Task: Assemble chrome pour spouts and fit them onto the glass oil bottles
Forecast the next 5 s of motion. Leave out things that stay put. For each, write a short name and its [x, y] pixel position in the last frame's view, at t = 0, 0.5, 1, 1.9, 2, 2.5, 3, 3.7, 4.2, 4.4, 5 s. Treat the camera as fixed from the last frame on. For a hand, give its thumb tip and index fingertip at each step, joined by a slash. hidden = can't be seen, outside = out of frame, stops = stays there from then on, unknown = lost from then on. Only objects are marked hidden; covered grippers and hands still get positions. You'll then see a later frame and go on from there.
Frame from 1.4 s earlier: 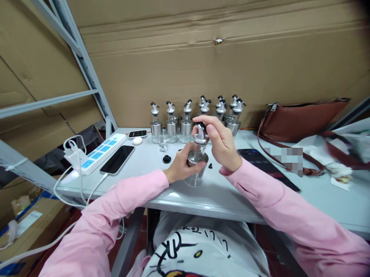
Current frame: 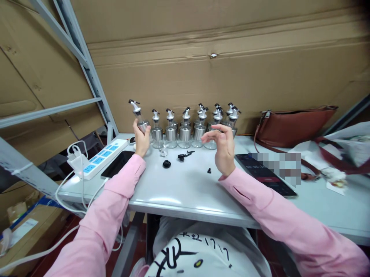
glass oil bottle with steel sleeve: [143, 131] [155, 133] [161, 133] stops
chrome pour spout with black lever: [136, 108] [152, 116] [158, 115] stops
chrome spout shell without lever: [163, 152] [163, 152] [163, 152] [169, 148] [170, 148] [192, 151] [191, 152] [193, 150] stops
left hand: [149, 126]/[138, 118] [157, 135]/[150, 124] unknown
right hand: [222, 133]/[213, 129] [214, 135]/[207, 132] [212, 135]/[206, 133] [190, 156]/[185, 152] [191, 154]/[187, 151] [191, 148]/[189, 151] [191, 147]/[191, 147] [194, 144]/[194, 144] [193, 144]/[194, 143] [192, 146]/[192, 143] [191, 150]/[193, 149]

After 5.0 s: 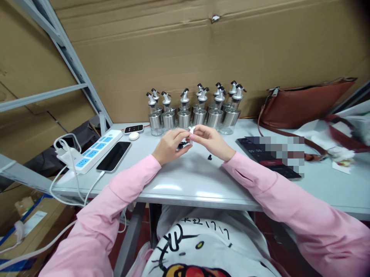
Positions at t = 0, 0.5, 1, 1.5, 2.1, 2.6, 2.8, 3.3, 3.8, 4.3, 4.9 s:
tiny black plug: [210, 157] [210, 157] [210, 157] [210, 158] [210, 159] [205, 158] [201, 160] [198, 158] [219, 160] stops
left hand: [191, 145]/[191, 136] [191, 146]/[193, 137] [191, 147]/[192, 137] [191, 147]/[193, 137] [191, 147]/[193, 137] [191, 147]/[193, 138] [191, 147]/[194, 138] [191, 147]/[194, 138] [192, 148]/[194, 138] [193, 149]/[195, 141] [194, 151]/[196, 143]
right hand: [189, 137]/[191, 136] [191, 135]/[190, 134] [191, 152]/[194, 153] [200, 164]/[200, 160] [212, 162]/[210, 156] [206, 163]/[203, 161] [202, 163]/[200, 163] [200, 157]/[196, 156] [195, 138]/[197, 145] [201, 125]/[203, 129] [202, 126]/[205, 125]

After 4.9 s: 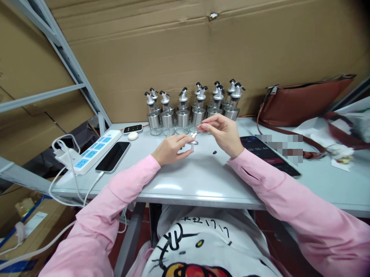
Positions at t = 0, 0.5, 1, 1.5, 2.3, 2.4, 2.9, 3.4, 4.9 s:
right hand: [201, 125]/[204, 124] [194, 134]/[196, 133] [194, 135]/[195, 134] [195, 133]/[196, 133] [195, 136]/[194, 135] [196, 134]/[195, 132] [197, 132]/[195, 132] stops

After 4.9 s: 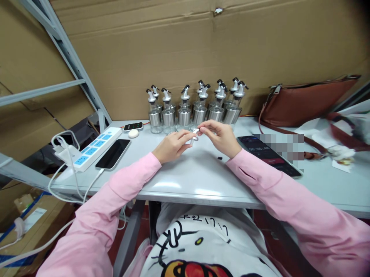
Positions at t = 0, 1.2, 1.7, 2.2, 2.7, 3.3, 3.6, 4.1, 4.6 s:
chrome spout shell without lever: [195, 135] [196, 134] [198, 133] [198, 136] [196, 135] [202, 128] [202, 133] [200, 138] [202, 139]
black spout stopper insert: hidden hidden hidden hidden hidden [182, 144] [187, 136] [189, 139] [192, 138]
left hand: [192, 145]/[196, 137] [191, 145]/[196, 137] [191, 144]/[198, 136] [193, 146]/[199, 138] [193, 146]/[198, 133] [181, 146]/[188, 140] [185, 142]/[189, 132] [188, 142]/[195, 133] [189, 141]/[193, 135]

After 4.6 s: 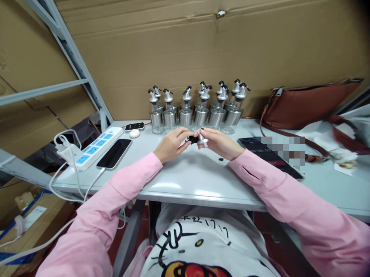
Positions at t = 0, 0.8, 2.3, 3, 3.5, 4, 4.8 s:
left hand: [190, 142]/[194, 136] [191, 143]/[193, 140] [190, 140]/[187, 140] [191, 141]/[189, 142] [191, 140]/[188, 141] [190, 140]/[189, 141] [192, 146]/[192, 141]
right hand: [200, 131]/[195, 136] [200, 129]/[197, 133] [201, 129]/[196, 132] [203, 126]/[200, 129] stops

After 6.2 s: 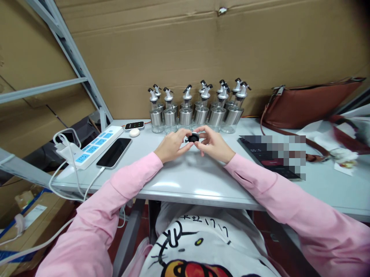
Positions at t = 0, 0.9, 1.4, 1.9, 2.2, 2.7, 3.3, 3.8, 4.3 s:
black spout stopper insert: [194, 138] [193, 140] [191, 142] [192, 140] [192, 141] [192, 143] stops
left hand: [193, 144]/[191, 137] [193, 146]/[194, 138] [192, 146]/[195, 140] [190, 146]/[195, 136] [190, 147]/[194, 137] [190, 149]/[195, 142] [190, 151]/[195, 147] [191, 149]/[197, 147] [188, 150]/[196, 139]
right hand: [194, 145]/[195, 135] [197, 146]/[196, 138] [195, 148]/[194, 141] [195, 146]/[194, 138] [194, 147]/[192, 139] [195, 150]/[192, 143] [196, 152]/[196, 145] [198, 149]/[197, 144] [191, 149]/[192, 143]

